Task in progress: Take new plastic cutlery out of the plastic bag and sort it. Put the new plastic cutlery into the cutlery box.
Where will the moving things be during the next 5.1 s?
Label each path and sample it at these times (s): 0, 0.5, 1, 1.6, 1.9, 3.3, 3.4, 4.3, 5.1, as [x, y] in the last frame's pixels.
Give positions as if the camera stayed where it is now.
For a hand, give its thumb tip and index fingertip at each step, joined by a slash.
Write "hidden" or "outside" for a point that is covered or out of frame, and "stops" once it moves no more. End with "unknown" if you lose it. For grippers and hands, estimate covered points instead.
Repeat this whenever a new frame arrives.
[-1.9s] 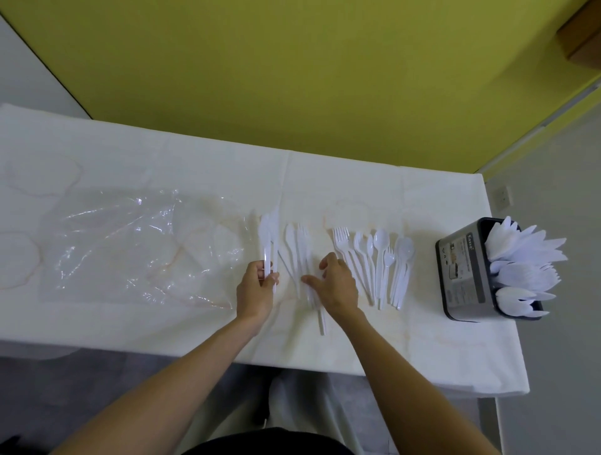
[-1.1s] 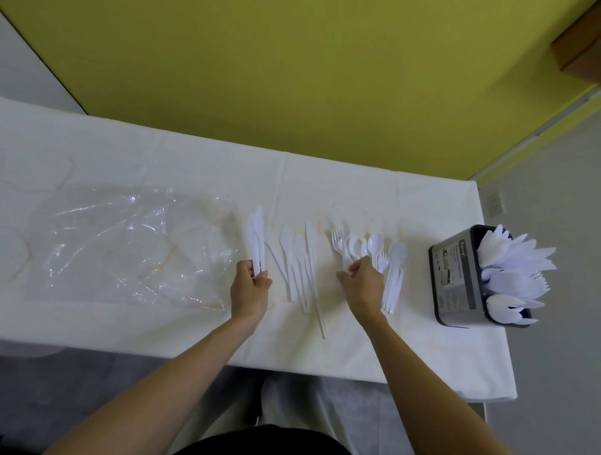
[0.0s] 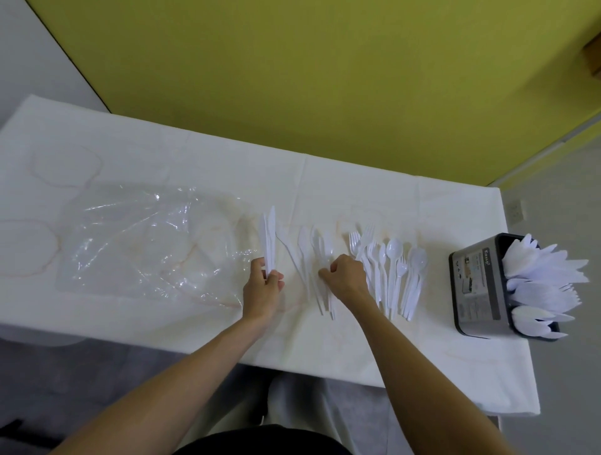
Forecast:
slim bunch of white plastic knives: [269, 245] [271, 243] [274, 240] [289, 235] [302, 234] [525, 222] [529, 238] [525, 255] hidden
fanned bunch of white plastic knives: [319, 267] [310, 256] [321, 260] [351, 239] [385, 248] outside outside outside outside
left hand: [272, 272]/[272, 263] [267, 267]/[275, 257] [270, 264]/[280, 257] [291, 253]/[296, 250] [312, 247]/[315, 245] [530, 245]/[534, 241] [521, 253]/[536, 248] [501, 268]/[517, 260] outside
right hand: [326, 272]/[338, 277] [309, 268]/[317, 269] [313, 271]/[326, 264] [330, 255]/[334, 258] [356, 260]/[360, 263] [582, 252]/[589, 264] [560, 254]/[570, 264] [551, 271]/[558, 271] [536, 274]/[551, 262]

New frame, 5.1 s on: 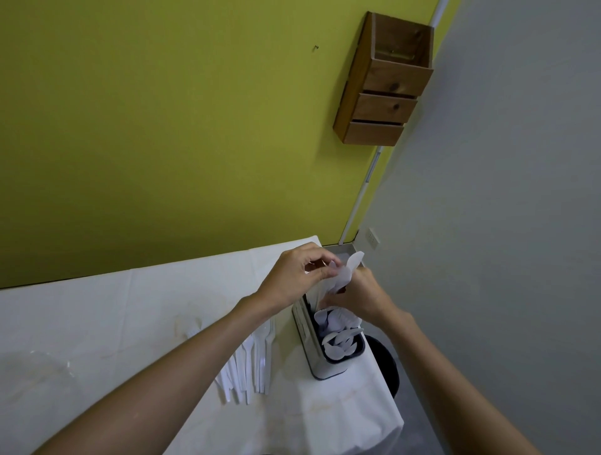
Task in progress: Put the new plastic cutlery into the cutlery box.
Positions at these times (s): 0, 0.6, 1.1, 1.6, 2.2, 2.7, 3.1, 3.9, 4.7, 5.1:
fanned bunch of white plastic knives: [342, 276] [346, 276] [340, 280] [324, 289] stops
bunch of white plastic forks: hidden hidden hidden hidden hidden hidden hidden [208, 349] [188, 352] [181, 361]
bunch of white plastic spoons: hidden hidden hidden hidden hidden hidden hidden hidden [266, 343] [260, 329]
left hand: [339, 270]/[342, 266] [320, 278]/[326, 263] [323, 282]/[327, 272] [312, 292]/[315, 276] [282, 286]/[290, 277] [263, 297]/[275, 290] [241, 309]/[253, 301] [203, 367]/[211, 360] [189, 385]/[196, 381] [181, 388]/[188, 379]
right hand: [321, 305]/[326, 291] [328, 292]/[333, 290] [328, 293]/[334, 293] [338, 284]/[339, 258] [323, 289]/[320, 256] [330, 269]/[326, 263] [295, 297]/[285, 283] [261, 337]/[264, 342] [265, 351]/[274, 348] [244, 341]/[250, 343]

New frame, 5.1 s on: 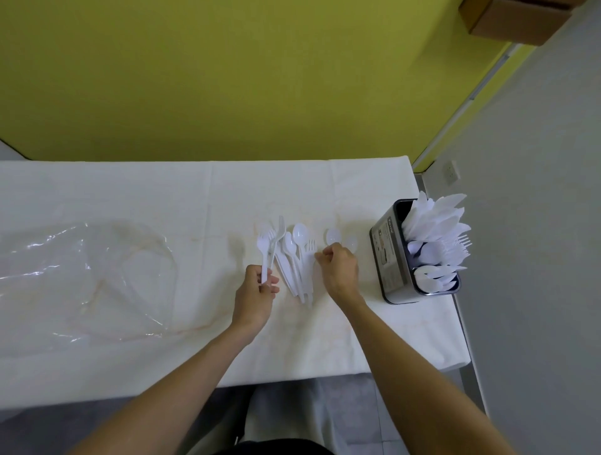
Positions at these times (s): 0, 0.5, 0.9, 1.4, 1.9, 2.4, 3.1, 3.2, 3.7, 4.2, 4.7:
bunch of white plastic forks: [264, 258] [289, 252] [258, 258] [255, 264] [250, 265] [247, 263] [244, 263] [245, 260] [237, 260] [212, 268] [213, 261]
bunch of white plastic forks: [284, 265] [284, 265] [284, 265] [284, 265] [284, 265] [284, 265] [284, 265] [284, 265] [284, 265] [284, 265] [271, 254]
bunch of white plastic spoons: [338, 244] [338, 244] [338, 244] [334, 251] [333, 249] [345, 256] stops
left hand: [263, 281]/[270, 275] [286, 271]/[294, 270] [255, 280]/[260, 274] [252, 287]/[257, 281] [247, 289]/[252, 282] [246, 286]/[252, 277] [246, 284]/[251, 275] [250, 281]/[255, 275] [249, 277]/[247, 272] [225, 286]/[225, 281] [217, 281]/[223, 287]
right hand: [321, 252]/[325, 255] [309, 236]/[313, 241] [306, 255]/[319, 255] [328, 256]/[337, 252] [316, 259]/[323, 262] [312, 259]/[314, 269] [308, 261]/[313, 267] [312, 260]/[313, 266] [279, 247]/[281, 258] [278, 228]/[283, 240] [268, 265]/[289, 247]

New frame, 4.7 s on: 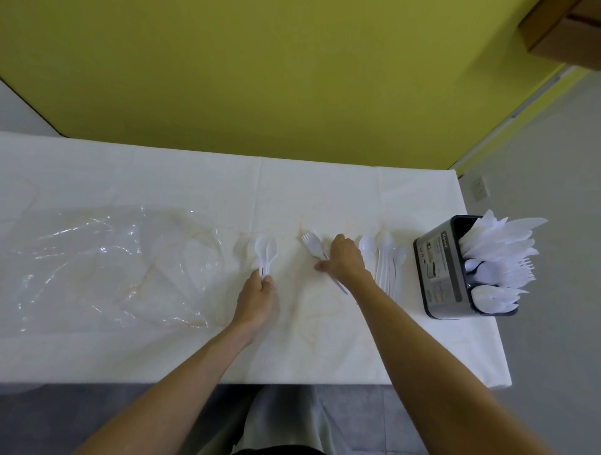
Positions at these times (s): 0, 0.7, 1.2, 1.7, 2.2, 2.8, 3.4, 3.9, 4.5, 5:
bunch of white plastic forks: [263, 258] [365, 214] [464, 235] [485, 262] hidden hidden hidden hidden hidden hidden
bunch of white plastic forks: [322, 257] [542, 266] [547, 267] [543, 277] hidden hidden hidden hidden hidden hidden
slim stack of white plastic spoons: [369, 257] [369, 257] [369, 257] [369, 257] [369, 257] [369, 257] [365, 259] [419, 256] [471, 286] [478, 295]
bunch of white plastic spoons: [390, 265] [390, 265] [390, 265] [390, 265] [390, 265] [389, 258] [410, 264] [546, 310] [525, 304] [533, 315]
left hand: [266, 278]/[270, 285] [356, 235]/[366, 236] [470, 250]/[482, 250] [474, 268]/[486, 254] [408, 256]/[420, 250] [329, 277]/[332, 273] [366, 278]/[357, 277] [429, 275]/[429, 270] [486, 298]/[488, 299] [471, 303]/[481, 291]
right hand: [314, 267]/[334, 250] [513, 266]/[520, 265] [522, 270]/[536, 273] [527, 271]/[533, 258] [526, 271]/[522, 257] [379, 262]/[403, 265] [393, 282]/[397, 285] [506, 304]/[508, 305] [508, 302]/[516, 305] [540, 318]/[551, 299]

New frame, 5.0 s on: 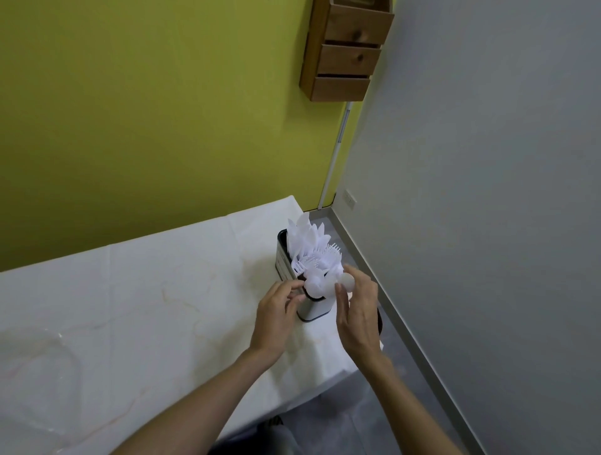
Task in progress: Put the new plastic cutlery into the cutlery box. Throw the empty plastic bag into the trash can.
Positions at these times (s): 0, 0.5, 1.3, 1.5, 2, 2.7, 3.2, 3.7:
gray cutlery box: [304, 277] [304, 277] [188, 235] [175, 238] stops
clear plastic bag: [39, 390] [39, 390] [39, 390] [39, 390] [39, 390] [122, 330] [103, 338] [109, 351]
left hand: [301, 296]/[304, 282] [271, 246]/[268, 237] [117, 228]/[142, 225] [99, 232]/[126, 231] [69, 289]/[52, 276] [194, 325]/[195, 314] [179, 358]/[168, 329] [125, 347]/[126, 338]
right hand: [337, 284]/[343, 267] [325, 318]/[351, 285] [217, 238]/[219, 215] [200, 237]/[201, 214] [214, 262]/[234, 230] [244, 320]/[253, 312] [180, 295]/[179, 282] [175, 337]/[214, 312]

